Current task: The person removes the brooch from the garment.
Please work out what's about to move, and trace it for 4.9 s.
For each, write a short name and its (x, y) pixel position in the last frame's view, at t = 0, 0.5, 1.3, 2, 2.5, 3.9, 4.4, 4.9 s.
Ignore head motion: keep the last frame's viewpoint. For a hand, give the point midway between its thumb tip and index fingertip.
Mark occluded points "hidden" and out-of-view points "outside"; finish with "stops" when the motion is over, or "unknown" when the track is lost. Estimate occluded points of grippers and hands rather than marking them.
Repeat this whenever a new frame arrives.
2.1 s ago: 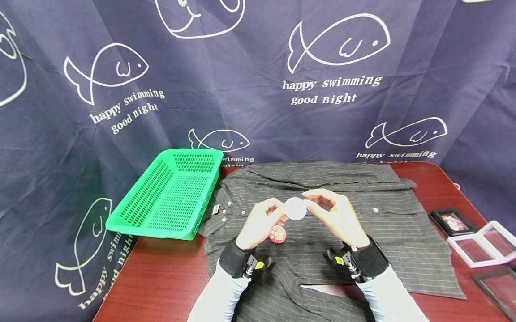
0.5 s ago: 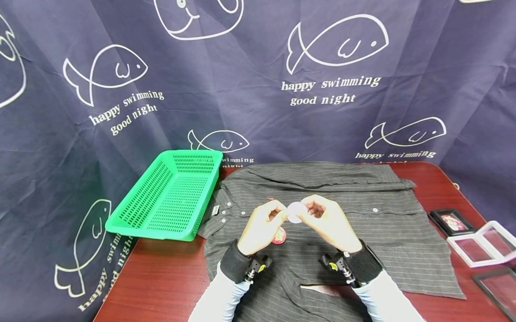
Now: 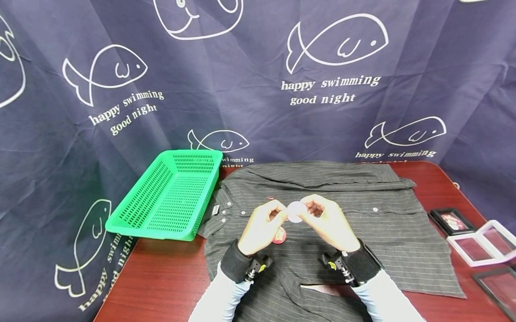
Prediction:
purple round brooch with white back: (297, 212) (297, 211) (297, 211) (293, 210) (287, 207) (285, 207) (301, 204) (345, 198)
left hand: (295, 215) (295, 215) (294, 215) (291, 213) (284, 209) (283, 209) (283, 214) (275, 222)
right hand: (303, 211) (303, 210) (303, 211) (304, 207) (306, 206) (300, 211) (316, 209) (359, 205)

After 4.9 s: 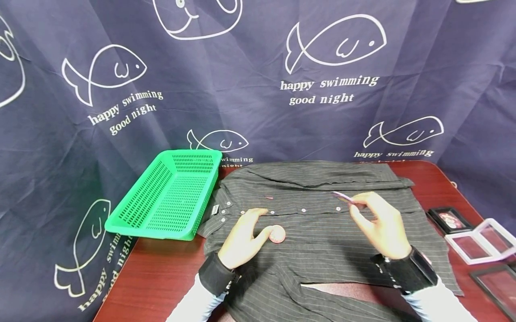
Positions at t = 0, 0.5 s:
purple round brooch with white back: (343, 197) (393, 204)
left hand: (274, 221) (267, 231)
right hand: (358, 204) (407, 215)

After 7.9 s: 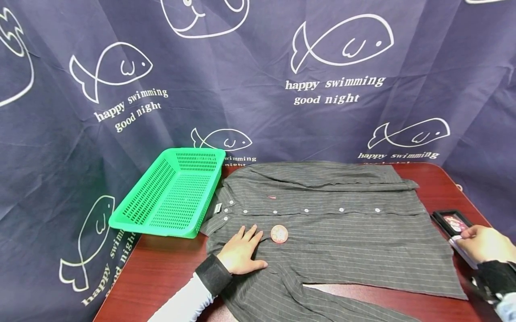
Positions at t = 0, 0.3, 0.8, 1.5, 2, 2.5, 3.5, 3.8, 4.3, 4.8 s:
white hinged display case: hidden hidden (467, 252) (481, 251) stops

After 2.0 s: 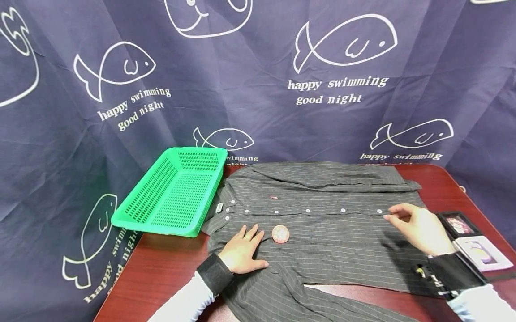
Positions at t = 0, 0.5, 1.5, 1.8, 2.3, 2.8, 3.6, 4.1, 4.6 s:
right hand: (392, 215) (352, 216) (300, 227) (293, 231) stops

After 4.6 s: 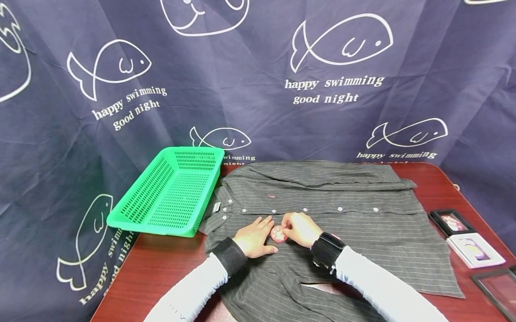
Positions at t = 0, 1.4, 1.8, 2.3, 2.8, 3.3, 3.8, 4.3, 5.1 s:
red patterned round brooch: (279, 233) (278, 241) (277, 241) (278, 241) stops
right hand: (290, 232) (290, 244) (291, 247) (289, 248) (291, 245) (290, 240) stops

